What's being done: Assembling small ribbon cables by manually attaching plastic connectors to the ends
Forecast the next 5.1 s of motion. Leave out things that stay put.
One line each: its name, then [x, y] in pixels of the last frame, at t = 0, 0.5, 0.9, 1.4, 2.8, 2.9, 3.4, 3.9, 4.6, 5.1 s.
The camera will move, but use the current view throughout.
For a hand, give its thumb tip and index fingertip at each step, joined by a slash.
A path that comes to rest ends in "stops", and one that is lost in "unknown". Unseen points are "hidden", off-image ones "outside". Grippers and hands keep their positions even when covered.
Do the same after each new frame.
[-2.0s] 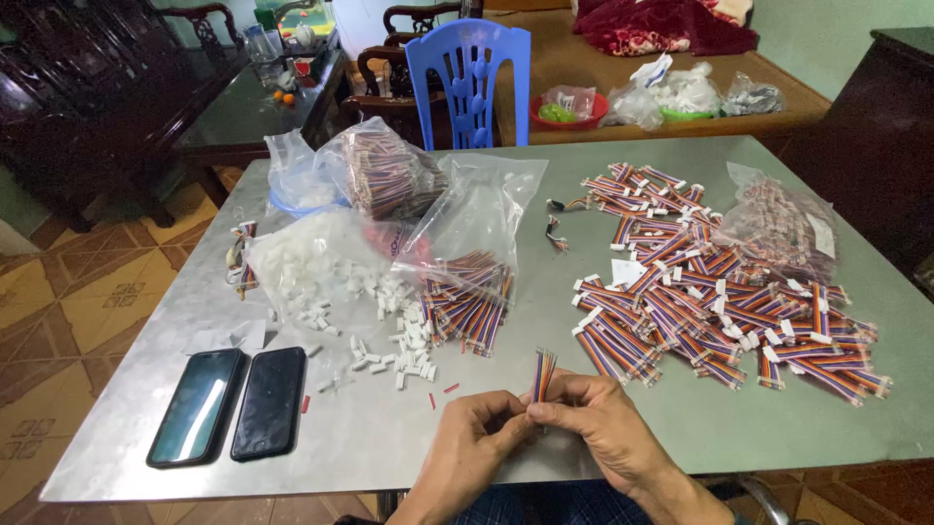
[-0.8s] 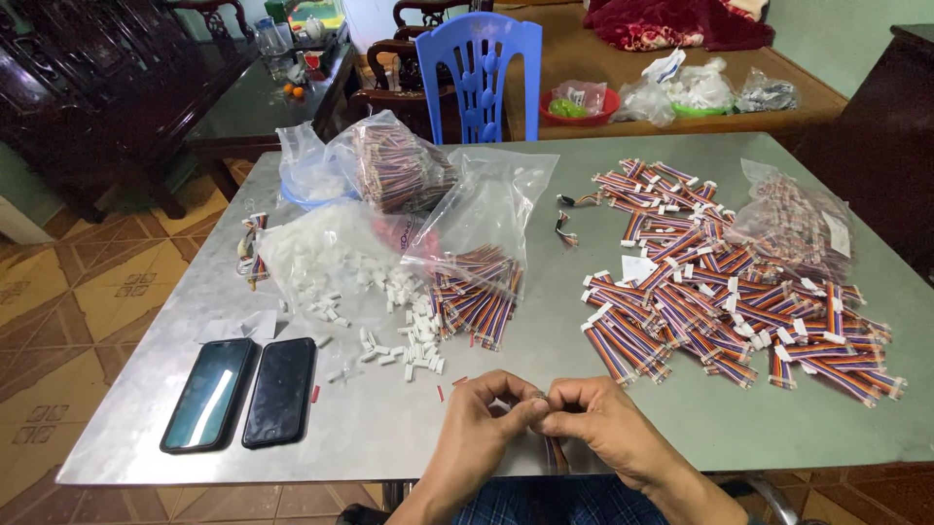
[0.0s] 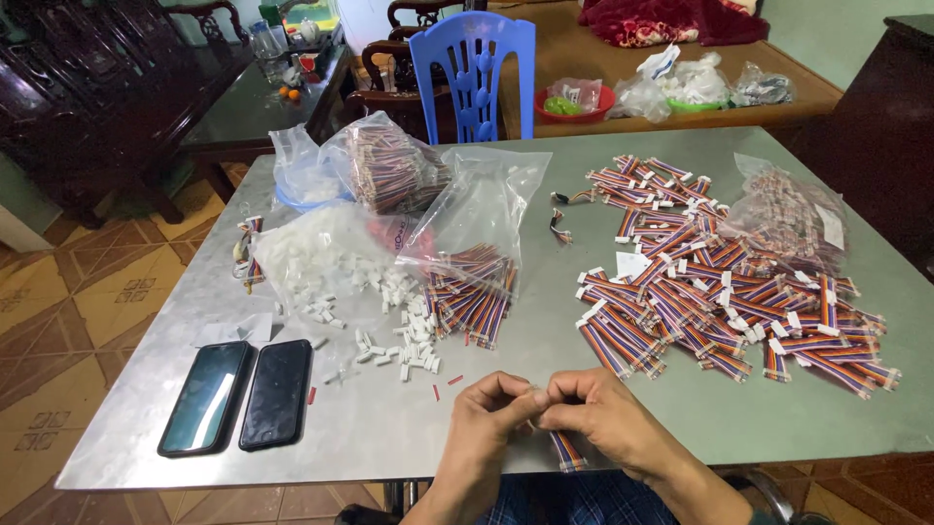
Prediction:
multicolored ribbon cable: [560, 435] [548, 405] [533, 397] [554, 381] [563, 387] [564, 387] [562, 387] [556, 391] stops
left hand: [546, 397]/[532, 400] [538, 384]/[527, 401] [521, 381]/[514, 406] [398, 366]/[388, 371] [519, 370]/[529, 364] [519, 370]/[530, 364] [522, 375]/[533, 367] [527, 384]/[536, 372] [530, 387]/[535, 378] [527, 388]/[534, 380]
right hand: [538, 422]/[557, 424] [533, 411]/[555, 420] [526, 400]/[532, 415] [540, 380]/[543, 394] [538, 385]/[533, 398] [540, 385]/[534, 398] [540, 385]/[548, 406] [544, 389]/[553, 408] [544, 392]/[555, 412] [542, 398]/[547, 406]

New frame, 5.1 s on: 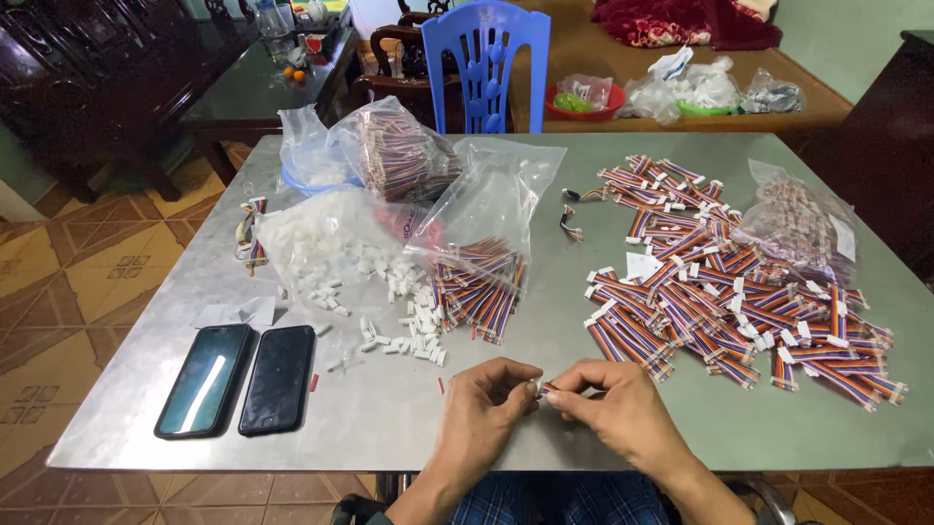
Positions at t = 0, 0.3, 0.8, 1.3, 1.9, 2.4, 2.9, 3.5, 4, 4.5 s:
multicolored ribbon cable: [560, 392] [562, 392] [559, 393] [557, 393] [557, 392] [551, 388] [546, 395] [545, 389] [596, 361] [608, 350]
small white plastic connector: [539, 388] [540, 387] [537, 388] [538, 390] [536, 386] [535, 379] [539, 378] [555, 358] [568, 343] [589, 321]
left hand: [534, 386]/[541, 378] [533, 385]/[542, 379] [533, 384]/[541, 379] [532, 387]/[543, 383] [530, 383]/[539, 376] [531, 371]/[533, 388] [535, 376]/[537, 396] [530, 369]/[534, 391] [531, 371]/[528, 371] [482, 327]/[483, 321]
right hand: [548, 396]/[553, 405] [546, 389]/[562, 408] [542, 396]/[550, 403] [546, 390]/[546, 397] [541, 392]/[543, 402] [539, 387]/[540, 391] [542, 385]/[541, 395] [537, 385]/[537, 395] [575, 359]/[572, 363] [589, 363]/[595, 337]

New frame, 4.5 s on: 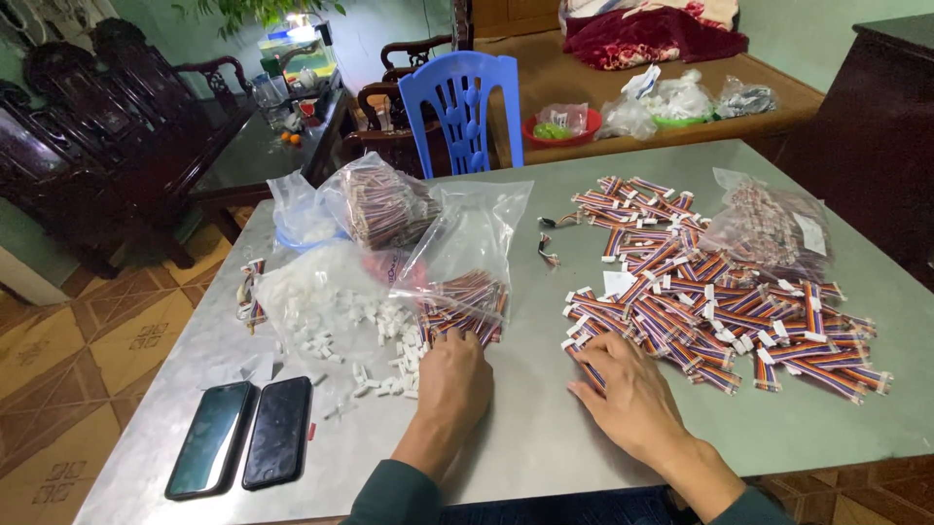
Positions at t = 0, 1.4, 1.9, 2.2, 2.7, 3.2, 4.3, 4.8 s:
multicolored ribbon cable: hidden [540, 412] [531, 454] [530, 450] [532, 450] [532, 422] [542, 405] [546, 402]
left hand: [470, 361]/[470, 355] [540, 438]/[538, 449] [522, 421]/[519, 426] [520, 418]/[516, 427] [521, 417]/[525, 421] [515, 406]/[510, 422] [432, 379]/[426, 384] [494, 392]/[498, 400]
right hand: [572, 386]/[576, 360] [531, 406]/[546, 422] [517, 440]/[537, 451] [512, 428]/[540, 451] [521, 432]/[543, 449] [518, 424]/[521, 440] [528, 403]/[532, 418] [529, 401]/[537, 421]

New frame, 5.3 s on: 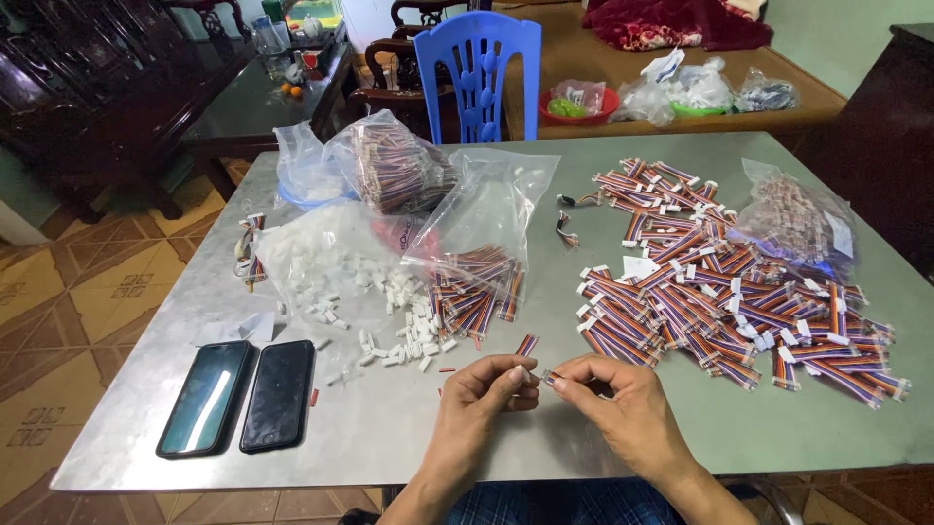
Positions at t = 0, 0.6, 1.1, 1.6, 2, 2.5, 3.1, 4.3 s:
multicolored ribbon cable: [575, 385] [572, 394] [574, 395] [563, 399] [567, 399] [562, 400] [562, 402] [553, 399]
small white plastic connector: [530, 378] [535, 381] [536, 385] [543, 392] [544, 394] [542, 395] [542, 397] [536, 389]
left hand: [519, 372]/[533, 366] [529, 378]/[541, 369] [532, 382]/[543, 372] [538, 390]/[548, 379] [536, 396]/[545, 382] [538, 401]/[548, 388] [536, 400]/[549, 384] [532, 381]/[534, 400]
right hand: [556, 383]/[552, 395] [550, 393]/[546, 405] [553, 392]/[549, 406] [555, 396]/[561, 413] [552, 397]/[558, 421] [550, 397]/[561, 412] [549, 401]/[560, 413] [545, 393]/[546, 407]

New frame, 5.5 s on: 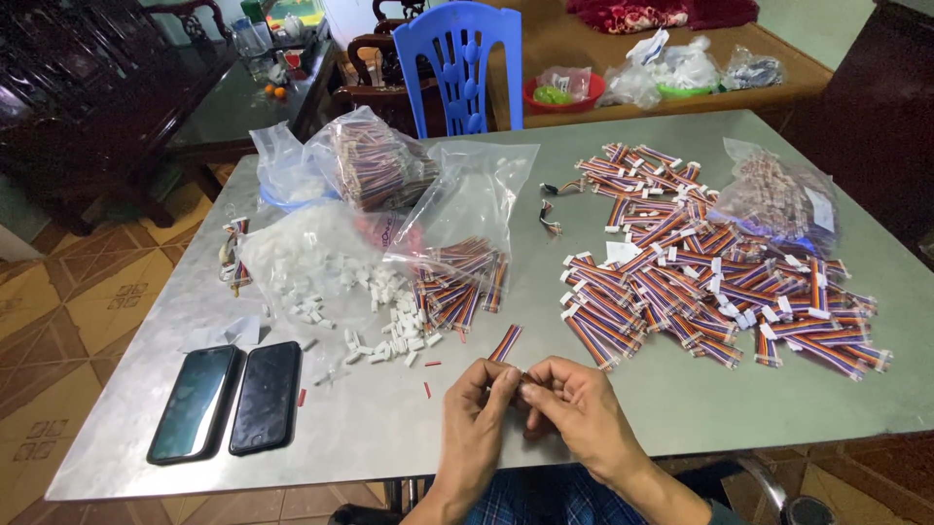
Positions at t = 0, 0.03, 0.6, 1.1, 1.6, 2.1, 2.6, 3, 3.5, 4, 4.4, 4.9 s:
multicolored ribbon cable: [528, 389] [527, 390] [558, 389] [597, 343] stops
small white plastic connector: hidden hidden [527, 356] [565, 311] stops
multicolored ribbon cable: [504, 347] [504, 347] [508, 344] [503, 341] [528, 358] [546, 384] [538, 423] [531, 385] [545, 370] [546, 374] [551, 379] [553, 381]
small white plastic connector: hidden hidden hidden hidden hidden hidden hidden hidden hidden [483, 358] [508, 367] [510, 370]
left hand: [513, 371]/[518, 390] [512, 371]/[518, 389] [492, 382]/[497, 374] [476, 374]/[491, 335] [524, 387]/[504, 351] [534, 394]/[523, 360] [528, 388]/[520, 393] [511, 373]/[501, 390] [420, 357]/[399, 356] [486, 365]/[483, 355] [504, 367]/[510, 356] [508, 370]/[515, 360]
right hand: [520, 386]/[522, 395] [520, 386]/[521, 395] [536, 368]/[535, 376] [563, 349]/[560, 348] [521, 382]/[516, 383] [534, 370]/[549, 392] [517, 408]/[539, 423] [513, 389]/[510, 398] [533, 368]/[527, 375] [529, 371]/[533, 386] [526, 378]/[519, 386] [526, 380]/[520, 389]

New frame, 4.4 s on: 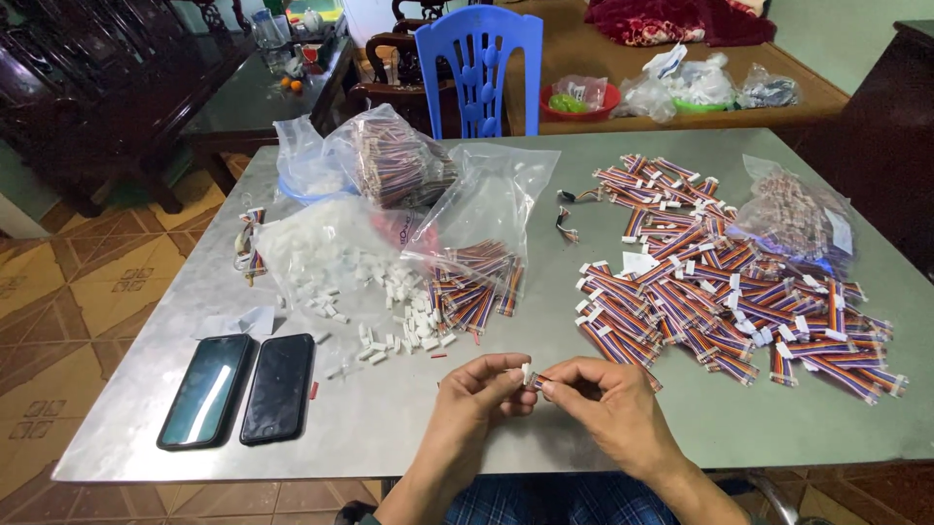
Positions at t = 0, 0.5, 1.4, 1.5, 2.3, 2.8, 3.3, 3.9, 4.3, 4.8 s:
small white plastic connector: [527, 373] [529, 376] [532, 385] [532, 386] [530, 384] [534, 387] [538, 392] stops
left hand: [523, 373]/[529, 363] [527, 376]/[534, 367] [533, 383]/[540, 376] [532, 384]/[539, 379] [529, 383]/[534, 375] [531, 385]/[537, 379] [535, 392]/[540, 384] stops
right hand: [546, 386]/[538, 394] [545, 387]/[539, 396] [549, 389]/[554, 409] [548, 389]/[553, 408] [544, 390]/[542, 404] [549, 392]/[554, 409] [549, 395]/[561, 413] [545, 395]/[551, 411] [543, 403]/[552, 416] [542, 403]/[547, 410]

